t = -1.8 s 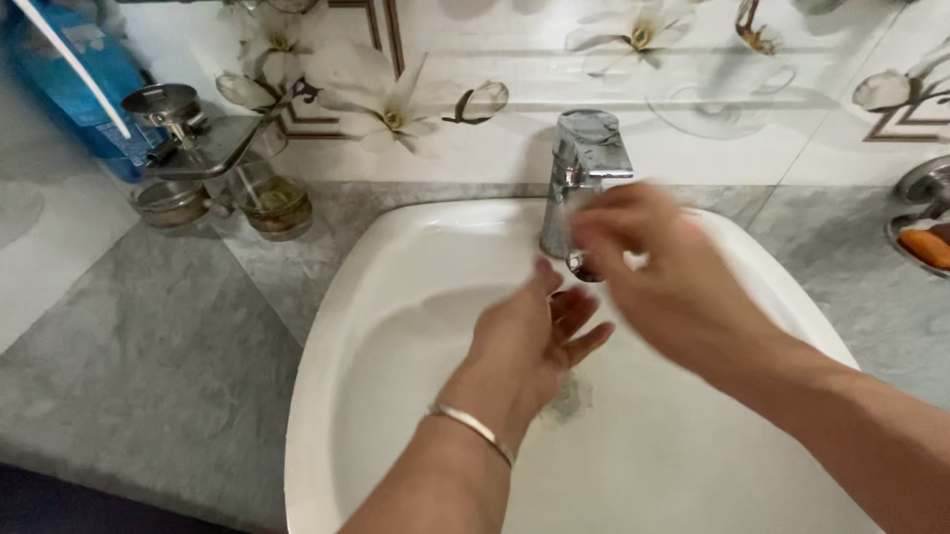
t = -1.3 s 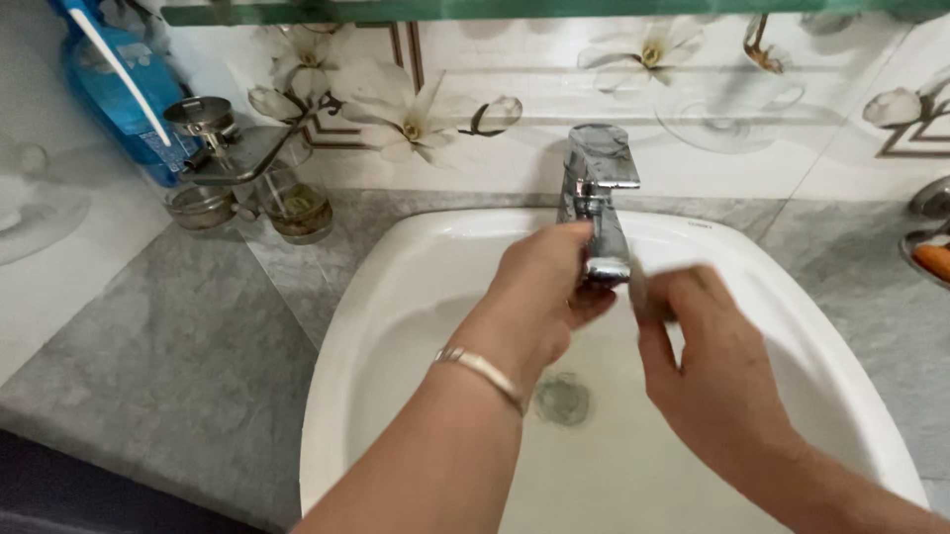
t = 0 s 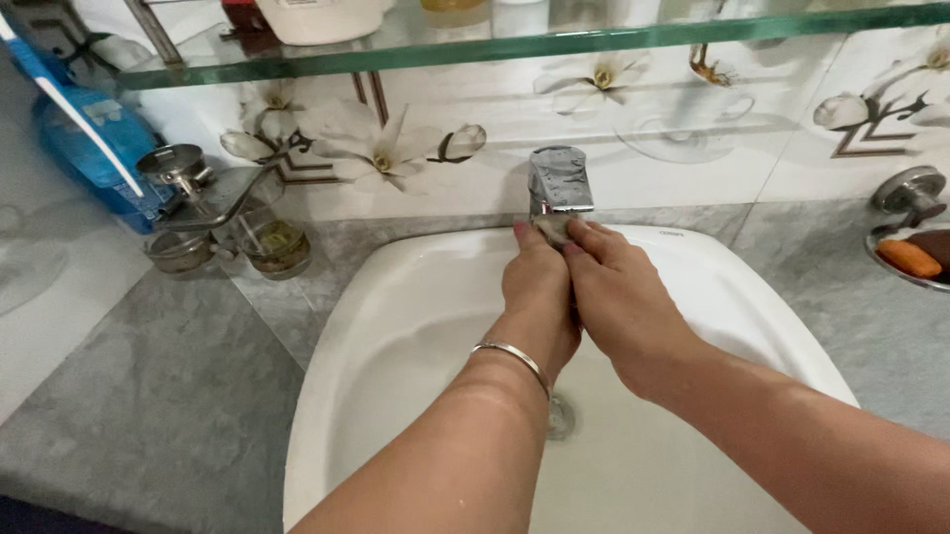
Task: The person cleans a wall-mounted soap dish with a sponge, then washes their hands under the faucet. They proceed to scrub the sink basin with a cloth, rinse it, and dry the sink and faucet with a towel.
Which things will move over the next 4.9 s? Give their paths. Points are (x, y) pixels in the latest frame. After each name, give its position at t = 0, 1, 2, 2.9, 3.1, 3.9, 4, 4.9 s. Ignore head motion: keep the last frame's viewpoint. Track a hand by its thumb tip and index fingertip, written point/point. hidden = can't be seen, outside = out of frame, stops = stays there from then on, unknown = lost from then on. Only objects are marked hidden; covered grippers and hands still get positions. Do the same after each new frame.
small grey cloth: (554, 228) (608, 167) (595, 236) hidden hidden hidden hidden outside
left hand: (522, 219)/(570, 239) (534, 232)/(579, 252) (510, 249)/(578, 252) (511, 455)/(511, 437) (533, 391)/(543, 410) (508, 450)/(515, 443) (542, 478)/(551, 464) outside
right hand: (569, 241)/(552, 224) (617, 197)/(601, 195) (562, 313)/(546, 272) (629, 451)/(625, 453) (594, 383)/(580, 393) (646, 475)/(653, 452) (613, 501)/(618, 475) outside

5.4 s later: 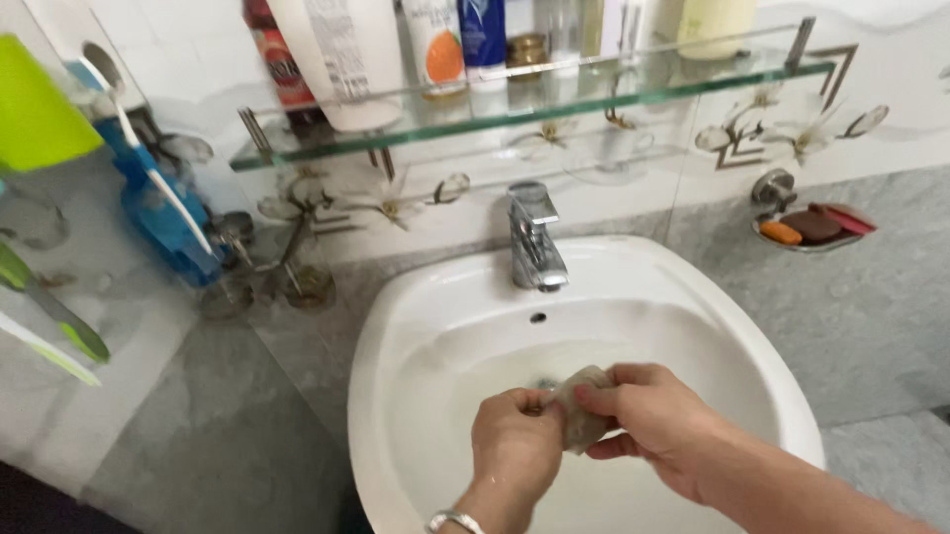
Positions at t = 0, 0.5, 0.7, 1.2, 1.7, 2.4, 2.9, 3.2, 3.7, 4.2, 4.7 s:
small grey cloth: (582, 406) outside outside outside outside (648, 402) (663, 410) (657, 406) (644, 346) (610, 316) (587, 319)
left hand: (560, 410)/(556, 406) outside outside outside unknown
right hand: (575, 380)/(573, 400) outside outside outside outside (662, 401)/(645, 396) (677, 409)/(659, 402) (674, 406)/(655, 399) (662, 344)/(646, 337) (622, 282)/(622, 303) (590, 284)/(579, 282)

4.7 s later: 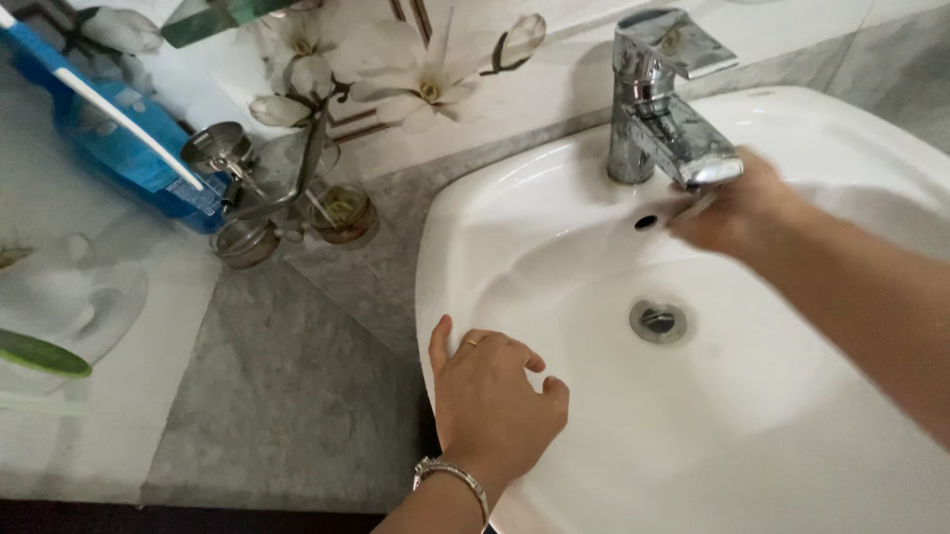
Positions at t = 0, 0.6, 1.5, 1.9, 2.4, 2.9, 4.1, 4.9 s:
small grey cloth: (689, 212) (725, 210) (633, 202) (782, 199) hidden hidden hidden outside
left hand: (554, 383)/(540, 376) (555, 385)/(541, 379) (556, 381)/(541, 380) (557, 382)/(542, 383) (556, 377)/(543, 382) (553, 382)/(537, 382) (477, 322)/(475, 289) (484, 317)/(484, 294)
right hand: (695, 163)/(674, 162) (752, 146)/(739, 158) (612, 216)/(606, 212) (625, 190)/(617, 193) (716, 163)/(709, 177) (701, 182)/(734, 193) (505, 423)/(506, 384) outside/(717, 528)

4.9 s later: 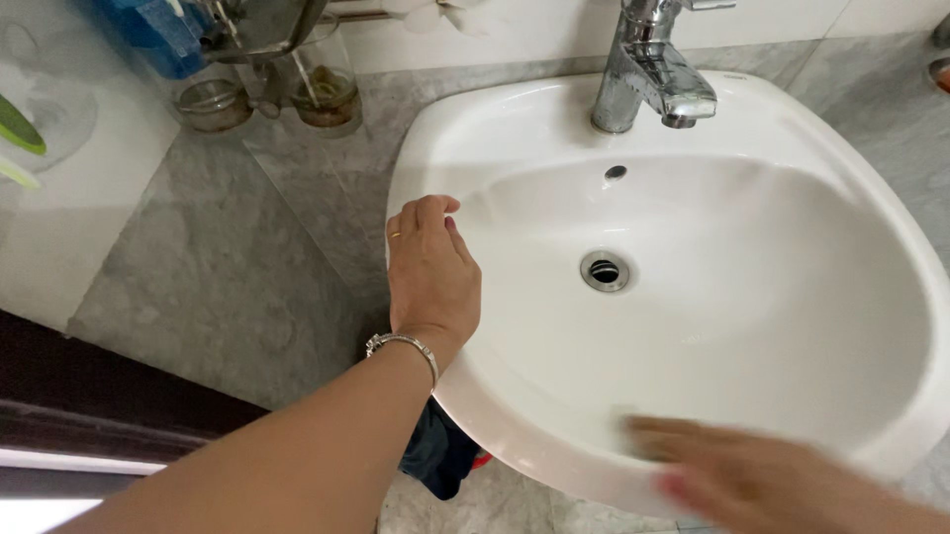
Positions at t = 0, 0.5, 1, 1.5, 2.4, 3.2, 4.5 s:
small grey cloth: (635, 433) (715, 402) (675, 177) (634, 177) (738, 271) hidden hidden
left hand: (453, 228)/(456, 209) (487, 311)/(488, 309) (548, 350)/(538, 363) (541, 342)/(536, 354) (551, 331)/(544, 329) (529, 301)/(514, 281) (530, 290)/(530, 300)
right hand: (643, 468)/(619, 432) (730, 423)/(723, 408) (724, 245)/(667, 198) (666, 242)/(611, 187) (677, 343)/(673, 302) (523, 369)/(521, 344) (539, 390)/(516, 358)

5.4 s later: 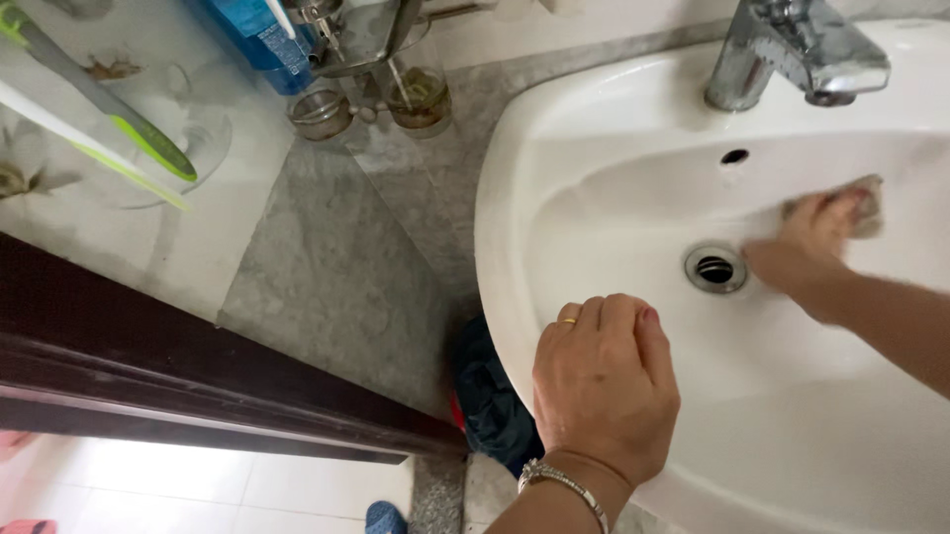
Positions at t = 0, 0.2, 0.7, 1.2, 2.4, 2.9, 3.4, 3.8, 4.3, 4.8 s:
small grey cloth: (840, 208) (756, 186) (813, 149) (863, 200) hidden (542, 171) (616, 121) (628, 117) (649, 122) (649, 122)
left hand: (649, 316)/(646, 334) (650, 320)/(647, 336) (658, 329)/(651, 347) (657, 327)/(647, 355) (646, 316)/(640, 330) (653, 315)/(648, 335) (662, 318)/(650, 341) (656, 319)/(649, 342) (672, 351)/(668, 335) (676, 359)/(672, 343)
right hand: (744, 249)/(823, 191) (705, 258)/(749, 183) (745, 239)/(799, 147) (729, 212)/(823, 181) (606, 340)/(597, 325) (560, 206)/(562, 183) (576, 180)/(606, 113) (607, 191)/(617, 115) outside outside

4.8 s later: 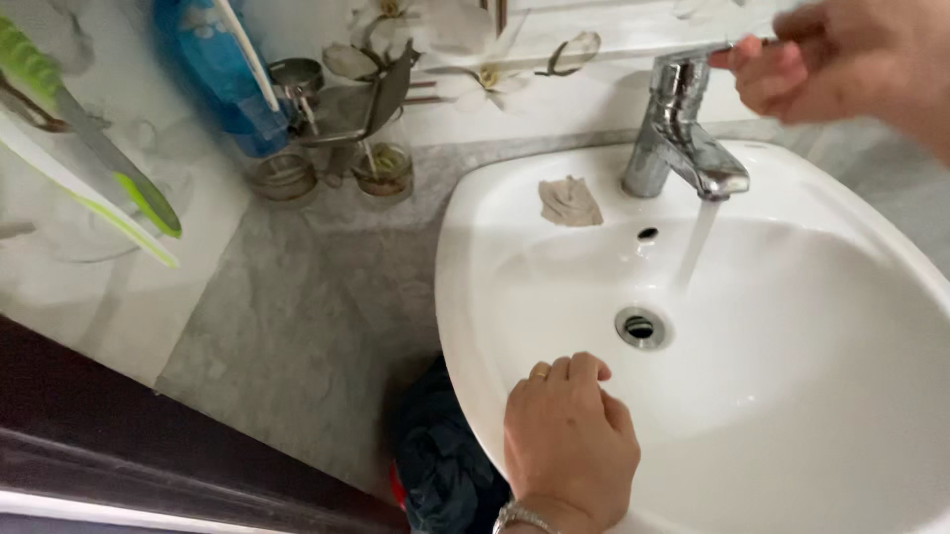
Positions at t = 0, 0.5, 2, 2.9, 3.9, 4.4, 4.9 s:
left hand: (603, 399)/(600, 385) (620, 329)/(621, 328) (626, 267)/(647, 251) (635, 278)/(647, 278) (613, 273)/(630, 269) (659, 250)/(665, 259) (628, 252)/(626, 269)
right hand: (804, 37)/(743, 63) (635, 236)/(631, 235) (622, 261)/(630, 266) (623, 241)/(635, 250) (637, 229)/(630, 231) (683, 225)/(670, 236) (794, 289)/(777, 296)

